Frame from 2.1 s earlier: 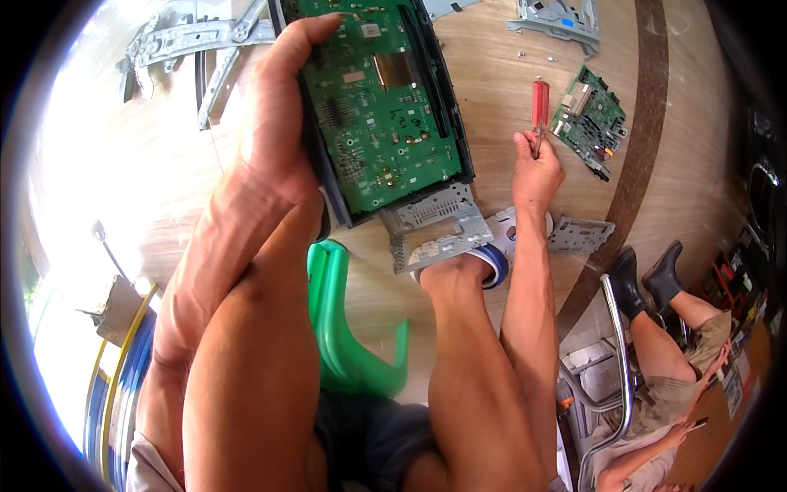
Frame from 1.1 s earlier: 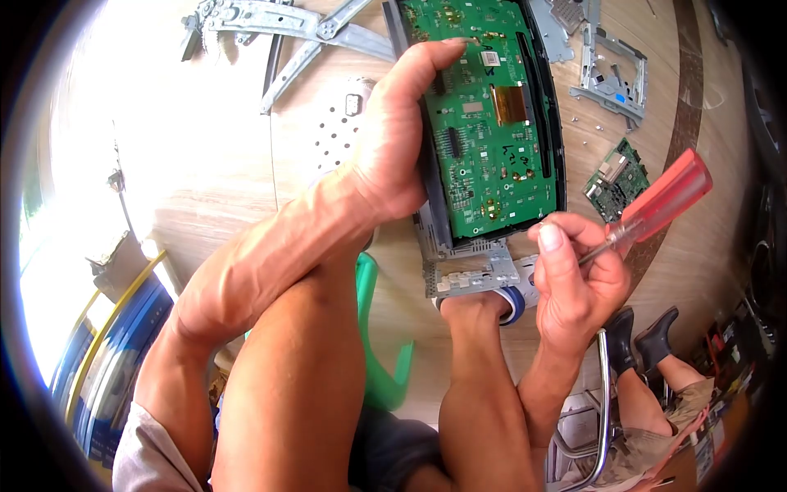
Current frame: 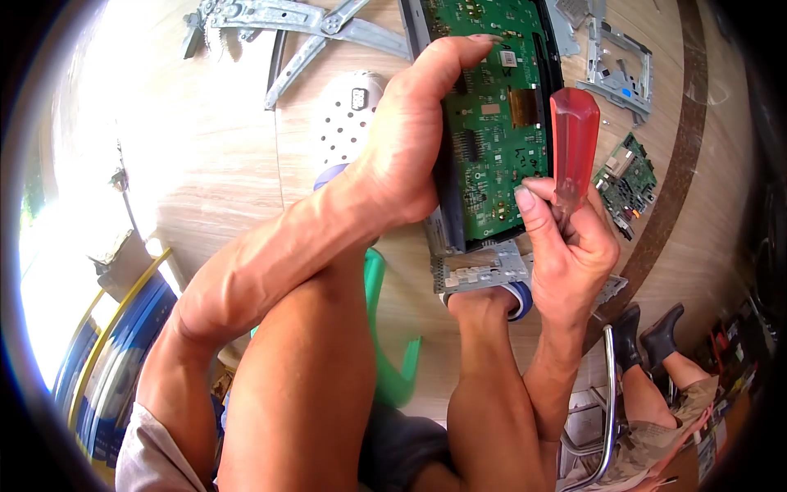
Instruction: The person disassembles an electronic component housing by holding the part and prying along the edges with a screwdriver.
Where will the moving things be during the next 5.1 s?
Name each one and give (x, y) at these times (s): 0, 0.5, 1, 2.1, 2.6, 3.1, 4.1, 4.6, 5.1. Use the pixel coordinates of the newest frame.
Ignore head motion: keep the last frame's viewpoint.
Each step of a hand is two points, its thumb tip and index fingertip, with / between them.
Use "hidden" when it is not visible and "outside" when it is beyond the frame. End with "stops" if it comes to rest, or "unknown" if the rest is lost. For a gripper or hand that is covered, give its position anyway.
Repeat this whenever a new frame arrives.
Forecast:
red-handled screwdriver: (564, 212) (566, 212) (565, 208) (569, 214) (561, 216) (555, 214) (551, 202) (648, 225) (662, 297)
left hand: (468, 41)/(520, 69) (460, 18)/(524, 54) (436, 3)/(519, 43) outside/(528, 42) outside/(523, 38) outside/(530, 42) outside/(524, 37) outside/(532, 43) unknown
right hand: (523, 195)/(532, 187) (531, 195)/(538, 185) (531, 194)/(538, 183) (532, 202)/(541, 198) (529, 204)/(539, 189) (524, 206)/(534, 195) (515, 199)/(531, 194) (624, 222)/(606, 208) (660, 329)/(647, 252)

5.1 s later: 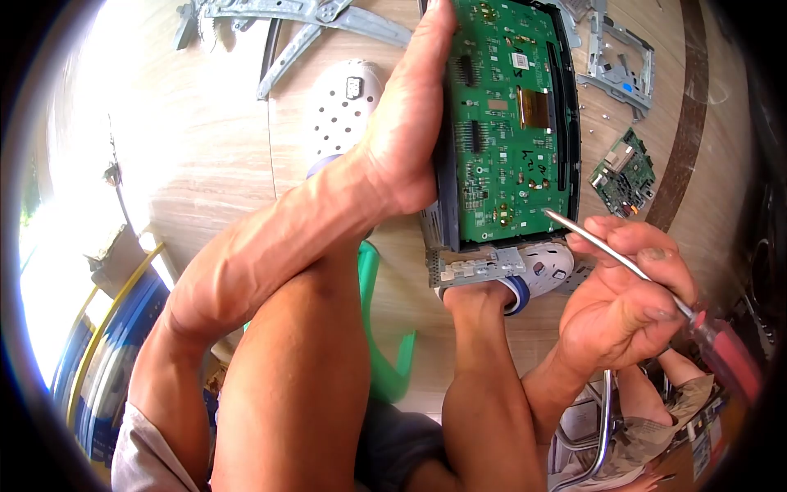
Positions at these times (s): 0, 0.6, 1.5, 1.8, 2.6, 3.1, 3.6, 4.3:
black housing with green circuit board: (505, 106) (508, 110) (512, 111) (511, 111) (511, 113) (510, 115) (515, 122) (514, 124)
red-handled screwdriver: (668, 295) (661, 300) (658, 294) (658, 290) (647, 301) (642, 307) (647, 309) (628, 316)
right hand: (666, 328)/(653, 249) (653, 325)/(634, 245) (646, 306)/(628, 237) (645, 302)/(629, 235) (581, 260)/(618, 231) (575, 248)/(605, 242) (542, 251)/(599, 236) (531, 263)/(582, 240)

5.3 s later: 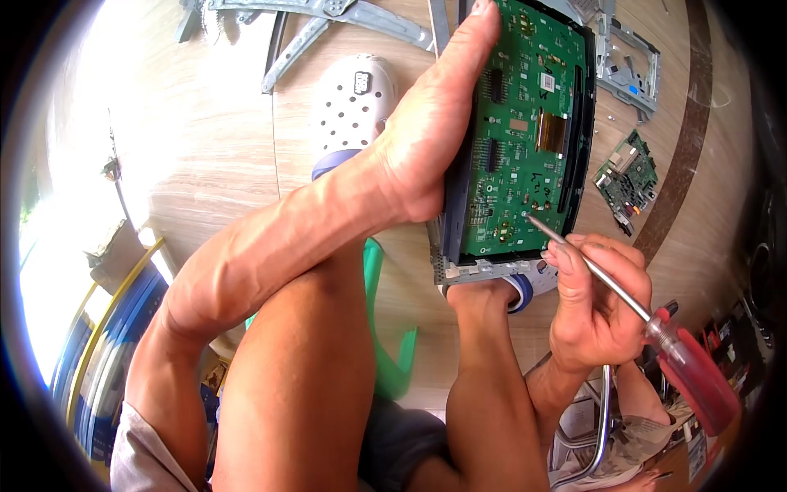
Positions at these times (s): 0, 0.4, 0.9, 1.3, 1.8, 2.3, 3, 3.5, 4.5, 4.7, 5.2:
black housing with green circuit board: (525, 127) (528, 128) (528, 129) (524, 134) (532, 128) (531, 130) (539, 141) (530, 129) (543, 144) (541, 143) (536, 137)
red-handled screwdriver: (639, 311) (647, 304) (640, 312) (628, 319) (620, 331) (635, 320) (636, 340) (642, 328) (633, 342) (643, 328) (641, 332)
left hand: outside/(564, 35) outside/(564, 36) outside/(557, 37) outside/(552, 38) outside/(553, 35) outside/(536, 34) outside/(557, 41) outside/(540, 33) (447, 1)/(550, 48) outside/(549, 44) outside/(547, 39)
right hand: (556, 249)/(589, 242) (560, 249)/(594, 235) (559, 257)/(582, 239) (552, 254)/(583, 251) (548, 257)/(584, 251) (561, 258)/(575, 246) (557, 260)/(587, 258) (563, 262)/(577, 245) (554, 257)/(581, 259) (552, 257)/(581, 255) (546, 260)/(569, 245)

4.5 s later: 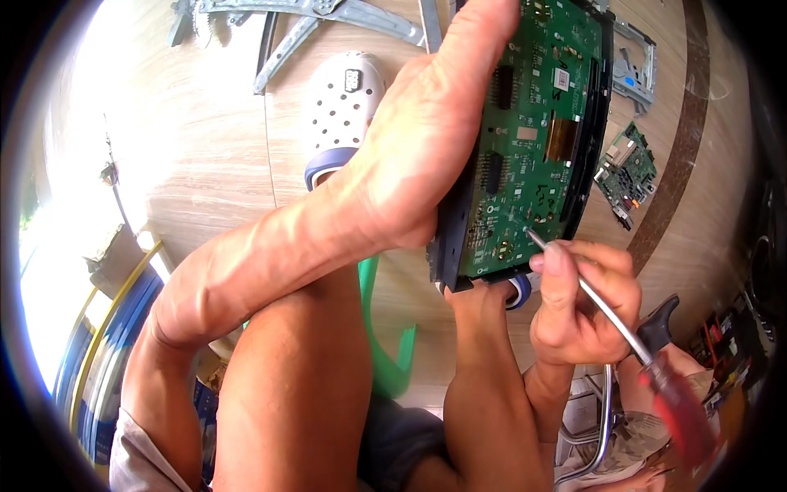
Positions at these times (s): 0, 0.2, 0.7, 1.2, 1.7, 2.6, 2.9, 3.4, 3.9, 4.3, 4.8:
black housing with green circuit board: (532, 135) (530, 135) (524, 128) (530, 127) (538, 138) (529, 133) (531, 133) (501, 122) (507, 118) (495, 104) (487, 98)
red-handled screwdriver: (631, 341) (642, 326) (640, 331) (632, 337) (636, 337) (634, 328) (634, 326) (661, 298) (615, 222) (596, 188) (588, 179)
left hand: outside/(538, 37) outside/(536, 32) outside/(534, 27) outside/(536, 34) (397, 4)/(523, 44) (424, 10)/(538, 53) (440, 9)/(548, 54) (459, 7)/(524, 57) (490, 19)/(559, 73) (461, 7)/(528, 53) outside/(496, 32)
right hand: (547, 253)/(576, 254) (546, 253)/(576, 250) (539, 256)/(563, 241) (543, 260)/(565, 246) (543, 260)/(568, 248) (547, 243)/(565, 234) (531, 234)/(560, 231) (627, 235)/(631, 221) (606, 209)/(597, 200) (578, 188)/(580, 187) (575, 185)/(581, 186)

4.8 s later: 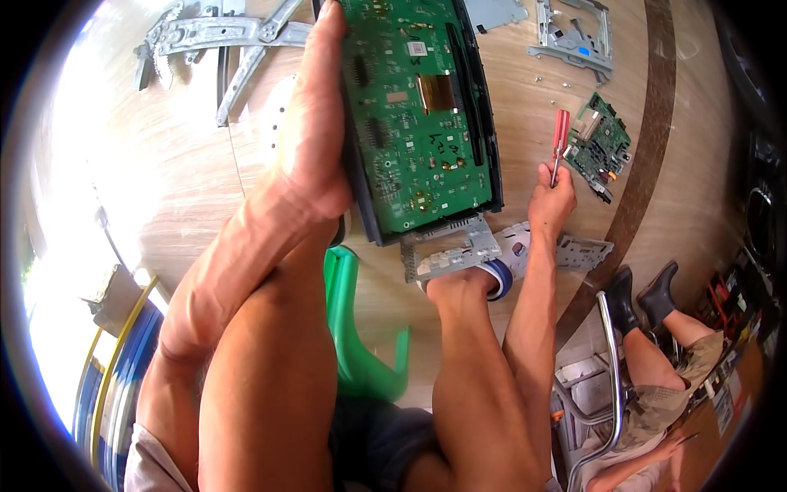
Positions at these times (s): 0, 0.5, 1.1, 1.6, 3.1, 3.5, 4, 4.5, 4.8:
black housing with green circuit board: (408, 97) (413, 81) (387, 81) (399, 79) (395, 83) (387, 90) (393, 96) (406, 93) (407, 95)
red-handled screwdriver: (557, 157) (635, 201) (495, 205) (486, 210) (467, 202) (463, 202) (460, 203) (465, 209) (457, 211)
left hand: (328, 12)/(411, 30) (327, 8)/(435, 23) (286, 12)/(386, 17) outside outside outside outside outside outside
right hand: (544, 165)/(550, 166) (583, 194)/(578, 184) (442, 219)/(454, 206) (441, 226)/(459, 212) (427, 234)/(444, 213) (427, 231)/(440, 211) (434, 227)/(441, 215) (442, 231)/(450, 211) (438, 236)/(446, 213)

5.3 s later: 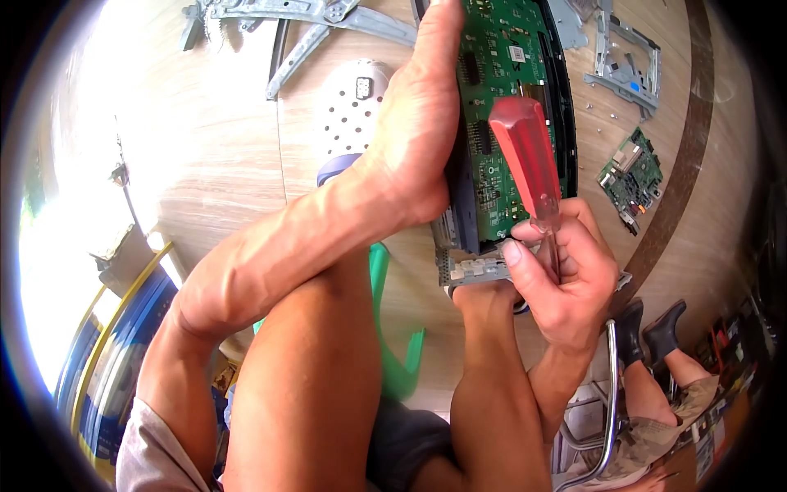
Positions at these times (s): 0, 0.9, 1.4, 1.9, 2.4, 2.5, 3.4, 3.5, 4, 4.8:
red-handled screwdriver: (547, 228) (664, 315) (645, 335) (644, 332) (643, 332) (646, 331) (653, 303) stops
left hand: outside/(525, 13) outside outside/(516, 3) outside/(516, 12) outside/(512, 17) outside/(512, 18) outside/(513, 27) outside/(514, 28) outside/(515, 34) (457, 3)/(513, 40)
right hand: (509, 250)/(523, 232) (646, 335)/(637, 264) (600, 327)/(614, 279) (599, 323)/(605, 279) (593, 323)/(608, 278) (594, 321)/(610, 277) (624, 306)/(614, 267) (625, 310)/(615, 267) (631, 306)/(620, 253) (629, 305)/(622, 253)

